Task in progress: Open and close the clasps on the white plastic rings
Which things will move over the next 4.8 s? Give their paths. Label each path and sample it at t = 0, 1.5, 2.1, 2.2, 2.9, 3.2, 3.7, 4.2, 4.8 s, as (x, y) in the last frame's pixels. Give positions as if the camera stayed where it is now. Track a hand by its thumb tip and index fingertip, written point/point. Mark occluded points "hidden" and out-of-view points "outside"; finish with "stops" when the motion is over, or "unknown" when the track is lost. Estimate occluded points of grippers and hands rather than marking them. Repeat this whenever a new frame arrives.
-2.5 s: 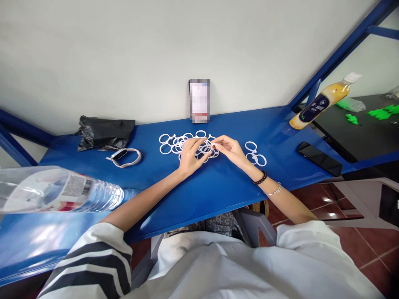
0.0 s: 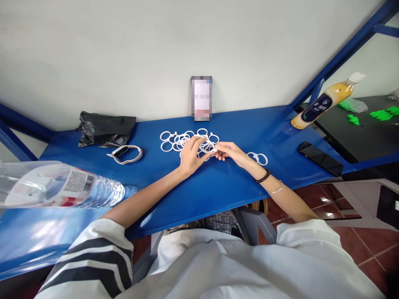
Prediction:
white plastic ring: (252, 157) (252, 157) (252, 157) (252, 157) (252, 158) (243, 157) (230, 150) (220, 142) (212, 147)
white plastic ring: (262, 159) (262, 159) (262, 159) (262, 159) (262, 159) (254, 161) (242, 156) stops
left hand: (213, 151)/(207, 140) (214, 153)/(212, 140) (215, 155)/(213, 143) (215, 155)/(213, 144) (208, 147)/(206, 137) (207, 146)/(204, 136) (207, 145)/(204, 137) (215, 153)/(215, 147) (214, 153)/(214, 153)
right hand: (214, 145)/(215, 154) (217, 145)/(214, 143) (218, 147)/(217, 147) (217, 147)/(217, 147) (252, 157)/(254, 151) (243, 153)/(244, 154) (232, 144)/(233, 145) (222, 140)/(221, 135) (215, 147)/(213, 142)

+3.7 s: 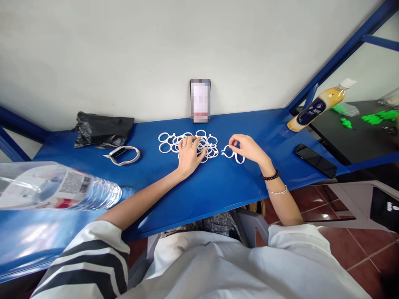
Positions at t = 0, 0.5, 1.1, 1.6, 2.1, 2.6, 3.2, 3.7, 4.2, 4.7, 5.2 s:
white plastic ring: (228, 151) (218, 143) (210, 148) (214, 148) (209, 146) (208, 151) (209, 152) hidden hidden hidden hidden
white plastic ring: (239, 158) (238, 161) (238, 161) (238, 161) (238, 161) (238, 161) (238, 161) (238, 161) (238, 160) (214, 151) (212, 149)
left hand: (205, 147)/(203, 138) (213, 155)/(213, 148) (212, 154)/(212, 154) (211, 154)/(214, 154) (210, 152)/(208, 147) (213, 155)/(207, 143) (214, 158)/(205, 153) (206, 149)/(202, 141) (204, 147)/(201, 140) (214, 154)/(212, 143) (210, 150)/(210, 146)
right hand: (230, 146)/(231, 147) (220, 142)/(219, 137) (213, 148)/(211, 143) (217, 142)/(213, 141) (215, 148)/(213, 143) (215, 147)/(213, 147) (215, 150)/(217, 150) (226, 147)/(228, 146) (231, 163)/(235, 158) (221, 153)/(217, 152) (219, 147)/(217, 144)

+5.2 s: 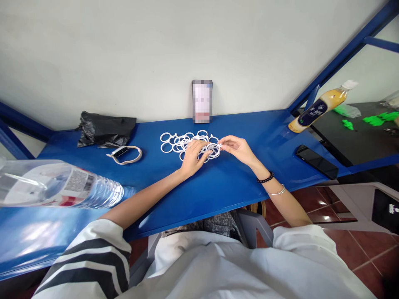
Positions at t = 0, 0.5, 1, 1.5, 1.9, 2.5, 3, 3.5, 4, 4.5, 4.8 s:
white plastic ring: (166, 147) (166, 147) (166, 147) (166, 147) (166, 147) (174, 146) (180, 146) (213, 161) (232, 141) (241, 145) (241, 146)
left hand: (211, 151)/(211, 146) (211, 151)/(210, 145) (209, 150)/(210, 151) (212, 151)/(211, 152) (216, 155)/(209, 147) (183, 141)/(181, 139) (187, 146)/(186, 149) (218, 159)/(205, 170) (221, 137)/(222, 143) (210, 135)/(212, 139) (221, 140)/(221, 141)
right hand: (221, 147)/(218, 144) (218, 147)/(217, 143) (216, 147)/(215, 146) (217, 145)/(216, 144) (217, 146)/(217, 147) (222, 142)/(219, 142) (217, 146)/(213, 144) (216, 157)/(221, 165) (232, 132)/(241, 147) (236, 137)/(237, 142) (224, 140)/(222, 144)

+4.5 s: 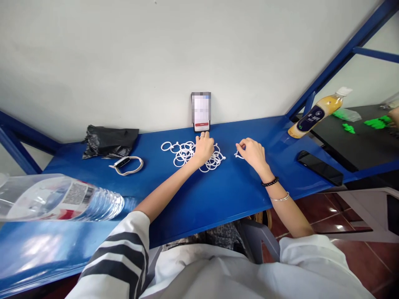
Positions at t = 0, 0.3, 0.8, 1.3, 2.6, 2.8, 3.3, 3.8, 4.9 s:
white plastic ring: hidden (223, 150) (225, 154) (234, 144) (234, 147) hidden hidden hidden hidden
white plastic ring: hidden (226, 170) (226, 170) (226, 170) (226, 159) (232, 147) (236, 147) hidden hidden
white plastic ring: (166, 146) (166, 146) (166, 146) (166, 146) (166, 146) (166, 146) (188, 151) (216, 157) (235, 145)
left hand: (210, 143)/(212, 147) (221, 148)/(220, 149) (223, 155)/(218, 160) (229, 159)/(223, 155) (225, 157)/(219, 167) (212, 144)/(215, 144) (170, 147)/(172, 147) (222, 161)/(216, 164) (186, 140)/(187, 140)
right hand: (236, 145)/(237, 150) (223, 148)/(222, 152) (229, 150)/(232, 158) (234, 141)/(235, 149) (237, 153)/(237, 159) (233, 142)/(234, 149) (238, 141)/(239, 147) (220, 156)/(217, 157) (234, 142)/(235, 148)

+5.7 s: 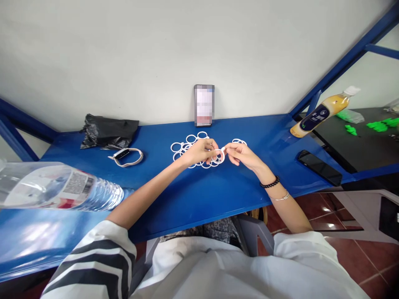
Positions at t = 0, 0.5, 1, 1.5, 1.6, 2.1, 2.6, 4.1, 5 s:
white plastic ring: (202, 135) (202, 135) (202, 135) (202, 135) (202, 135) (202, 135) (202, 135) (198, 140) (224, 160)
white plastic ring: (219, 155) (222, 155) (225, 158) (235, 144) (236, 145) (233, 149) hidden hidden hidden
white plastic ring: (191, 139) (191, 139) (191, 139) (192, 139) (191, 139) (203, 143) (222, 148) (234, 148) hidden
left hand: (228, 153)/(217, 153) (229, 154)/(218, 157) (226, 156)/(213, 164) (188, 137)/(195, 137) (186, 139)/(190, 138) (193, 142)/(194, 144) (223, 149)/(218, 152) (200, 143)/(202, 141) (228, 159)/(213, 169)
right hand: (225, 149)/(222, 155) (224, 155)/(223, 157) (232, 159)/(231, 161) (235, 142)/(234, 146) (237, 144)/(236, 147) (232, 144)/(233, 147) (224, 149)/(222, 148) (231, 143)/(233, 148) (228, 159)/(227, 164)

